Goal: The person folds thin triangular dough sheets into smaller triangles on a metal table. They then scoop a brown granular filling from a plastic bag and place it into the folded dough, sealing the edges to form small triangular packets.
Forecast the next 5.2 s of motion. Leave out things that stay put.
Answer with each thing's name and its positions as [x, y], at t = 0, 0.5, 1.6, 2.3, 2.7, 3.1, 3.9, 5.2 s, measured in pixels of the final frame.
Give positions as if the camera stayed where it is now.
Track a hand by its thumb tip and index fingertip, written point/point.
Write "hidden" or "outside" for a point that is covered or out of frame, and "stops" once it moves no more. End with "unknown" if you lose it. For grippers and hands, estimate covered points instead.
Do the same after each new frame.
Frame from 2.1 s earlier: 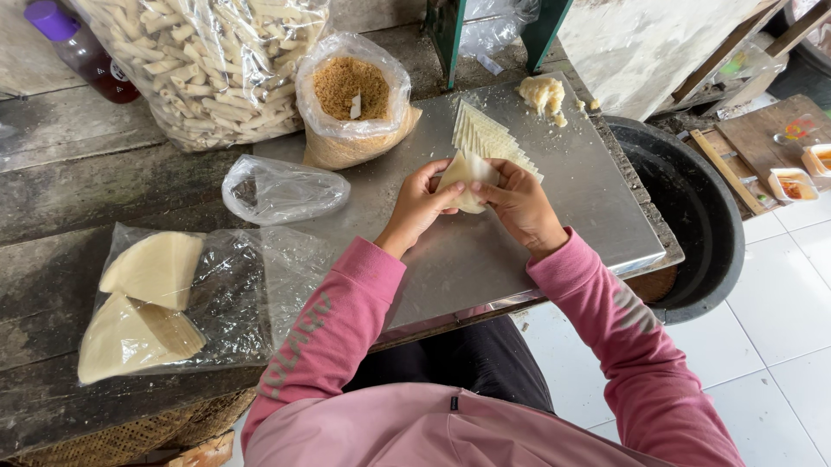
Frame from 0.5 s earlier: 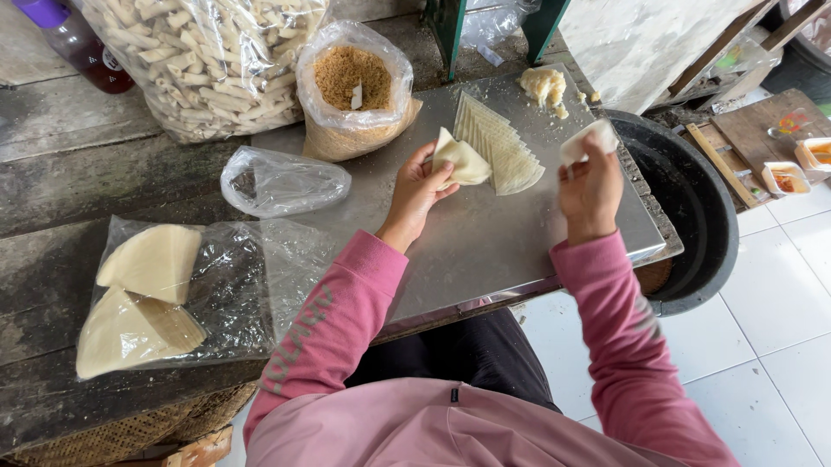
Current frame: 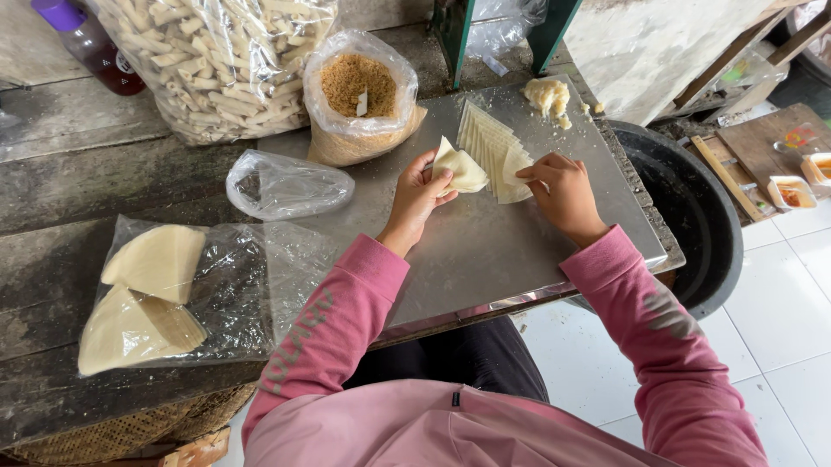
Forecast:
stack of triangular dough sheets: [458, 169] [459, 169] [485, 196] [463, 171] [463, 170] [464, 170] [489, 189] [488, 195]
thin triangular dough sheet: hidden hidden hidden [531, 170] [519, 188] [517, 187] hidden hidden
left hand: [449, 172]/[446, 151] [449, 172]/[445, 150] [481, 206]/[480, 170] [453, 174]/[450, 148] [453, 173]/[449, 149] [453, 173]/[449, 148] [472, 205]/[487, 168] [488, 202]/[489, 189]
right hand: [529, 182]/[521, 176] [529, 194]/[518, 190] [495, 190]/[493, 182] [544, 155]/[534, 149] [541, 193]/[520, 183] [532, 200]/[518, 189] [490, 209]/[487, 195] [498, 198]/[495, 189]

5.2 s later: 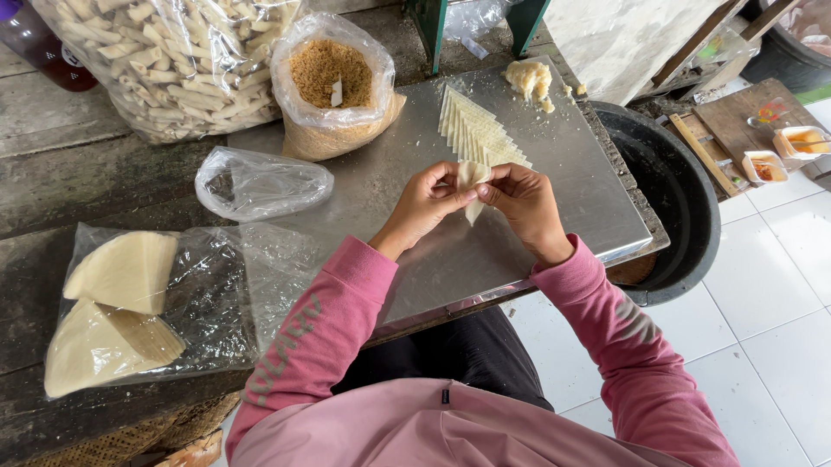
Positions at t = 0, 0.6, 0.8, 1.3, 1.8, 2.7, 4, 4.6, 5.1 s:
stack of triangular dough sheets: [473, 185] [468, 190] [467, 186] [450, 178] [446, 176] [448, 176] [456, 186] [462, 186] [469, 180]
thin triangular dough sheet: hidden hidden [487, 186] [522, 161] [508, 181] [513, 189] hidden hidden hidden
thin triangular dough sheet: hidden hidden hidden hidden hidden hidden [514, 169] [519, 189] [518, 190]
left hand: [474, 193]/[473, 179] [474, 193]/[472, 178] [468, 187]/[470, 175] [448, 163]/[447, 163] [438, 160]/[438, 161] [442, 161]/[441, 162] [445, 177]/[443, 162] [448, 170]/[439, 168] [454, 182]/[457, 167]
right hand: [483, 189]/[480, 179] [482, 190]/[474, 183] [497, 173]/[487, 173] [542, 144]/[536, 140] [530, 180]/[506, 168] [527, 204]/[507, 194] [535, 155]/[526, 151] [543, 185]/[518, 177] [546, 207]/[521, 200]

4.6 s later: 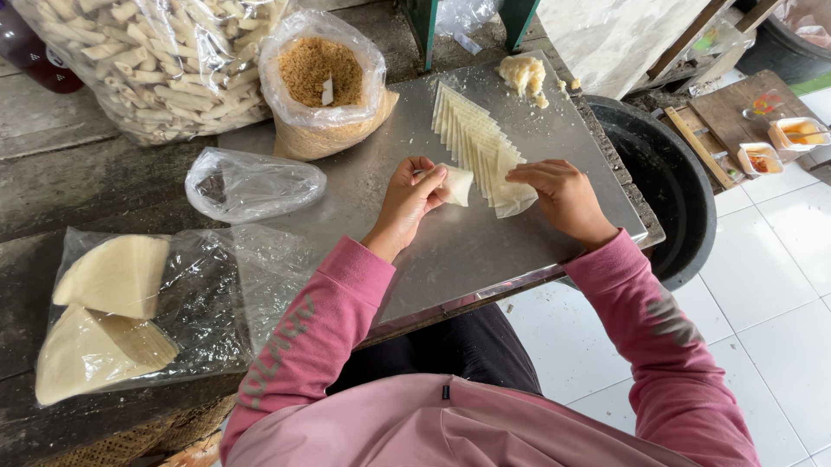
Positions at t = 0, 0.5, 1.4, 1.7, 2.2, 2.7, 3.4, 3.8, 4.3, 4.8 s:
stack of triangular dough sheets: [456, 185] [462, 180] [452, 173] [463, 177] [500, 187] [505, 178] [503, 178] [505, 192] [505, 198] hidden
left hand: [441, 170]/[432, 168] [447, 182]/[450, 167] [444, 176]/[443, 149] [460, 176]/[459, 149] [502, 190]/[504, 161] [496, 201]/[495, 183] [498, 199]/[487, 192] [500, 202]/[481, 186] [510, 209]/[483, 188] [483, 210]/[439, 167]
right hand: [537, 183]/[511, 176] [540, 206]/[515, 199] [537, 208]/[512, 200] [529, 210]/[505, 200] [530, 176]/[505, 173] [524, 172]/[522, 159] [523, 164]/[520, 158] [521, 180]/[521, 171] [520, 187]/[521, 179] [575, 83]/[561, 53]

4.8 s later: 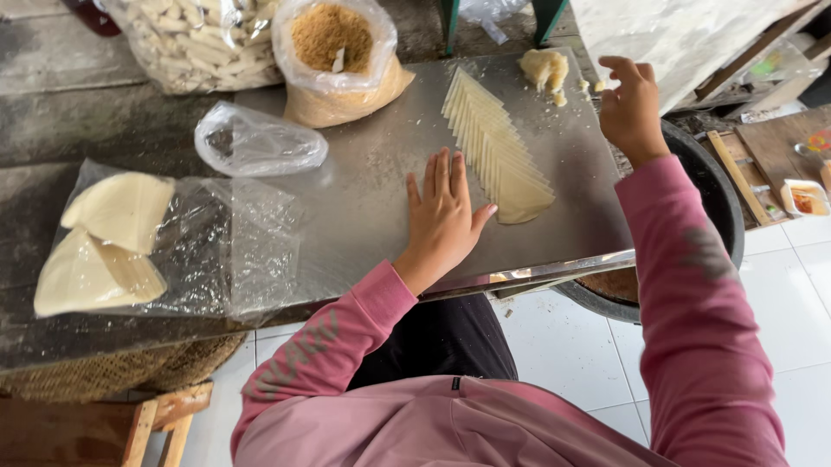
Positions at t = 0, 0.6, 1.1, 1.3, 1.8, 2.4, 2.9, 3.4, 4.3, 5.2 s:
left hand: [493, 207]/[456, 157] [526, 188]/[465, 129] [526, 190]/[462, 130] [527, 191]/[464, 130] [524, 194]/[466, 133] [517, 196]/[470, 136] [519, 196]/[469, 135] [518, 196]/[466, 137] [516, 197]/[464, 139] [511, 176]/[462, 126]
right hand: [613, 93]/[602, 59] [554, 90]/[531, 77] [550, 86]/[540, 69] [553, 90]/[550, 76] [555, 132]/[539, 116] [540, 178]/[511, 171] [552, 152]/[506, 149] [544, 155]/[499, 177] [520, 116]/[476, 136] [522, 141]/[471, 117]

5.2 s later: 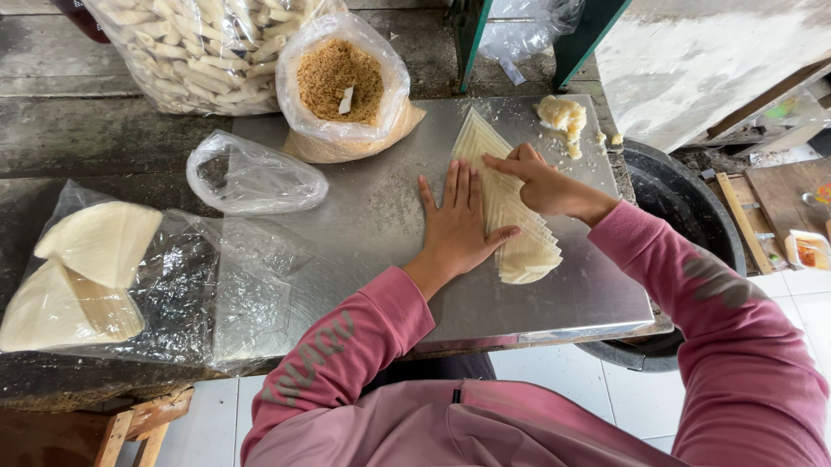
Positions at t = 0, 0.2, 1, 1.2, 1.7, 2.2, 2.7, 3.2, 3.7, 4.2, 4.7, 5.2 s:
left hand: [519, 230]/[470, 171] [511, 220]/[471, 173] [504, 219]/[470, 172] [505, 220]/[470, 172] [508, 212]/[471, 167] [504, 209]/[466, 164] stops
right hand: [532, 191]/[481, 160] [530, 175]/[492, 155] [526, 164]/[482, 161] [519, 142]/[478, 138] [529, 160]/[484, 133] [530, 162]/[483, 139] [581, 126]/[553, 117] [559, 135]/[553, 121] [533, 168]/[488, 143] [522, 139]/[483, 135] [505, 113]/[469, 115] [520, 131]/[479, 111]

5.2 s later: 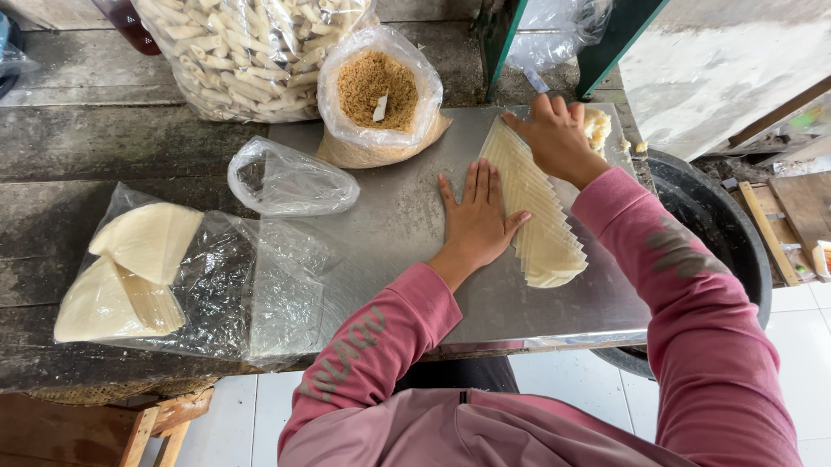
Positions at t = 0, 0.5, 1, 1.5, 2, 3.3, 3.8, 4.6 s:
thin triangular dough sheet: [553, 265] [553, 265] [553, 265] [554, 262] [551, 267] [460, 198] [418, 245] [405, 241]
small white scoop: [379, 108] [379, 108] [379, 108] [379, 108] [379, 108] [379, 108] [379, 108] [369, 83]
left hand: [527, 211]/[491, 167] [527, 210]/[489, 167] [527, 212]/[490, 169] [538, 290]/[534, 283] [530, 280]/[530, 279] [442, 194]/[437, 193] [397, 253]/[393, 243] [392, 251]/[390, 244]
right hand: [546, 137]/[505, 117] [534, 141]/[496, 125] [560, 157]/[527, 133] [579, 248]/[546, 260] [614, 298]/[568, 259] [491, 211]/[485, 204] [393, 106]/[399, 95] [387, 83]/[391, 71]

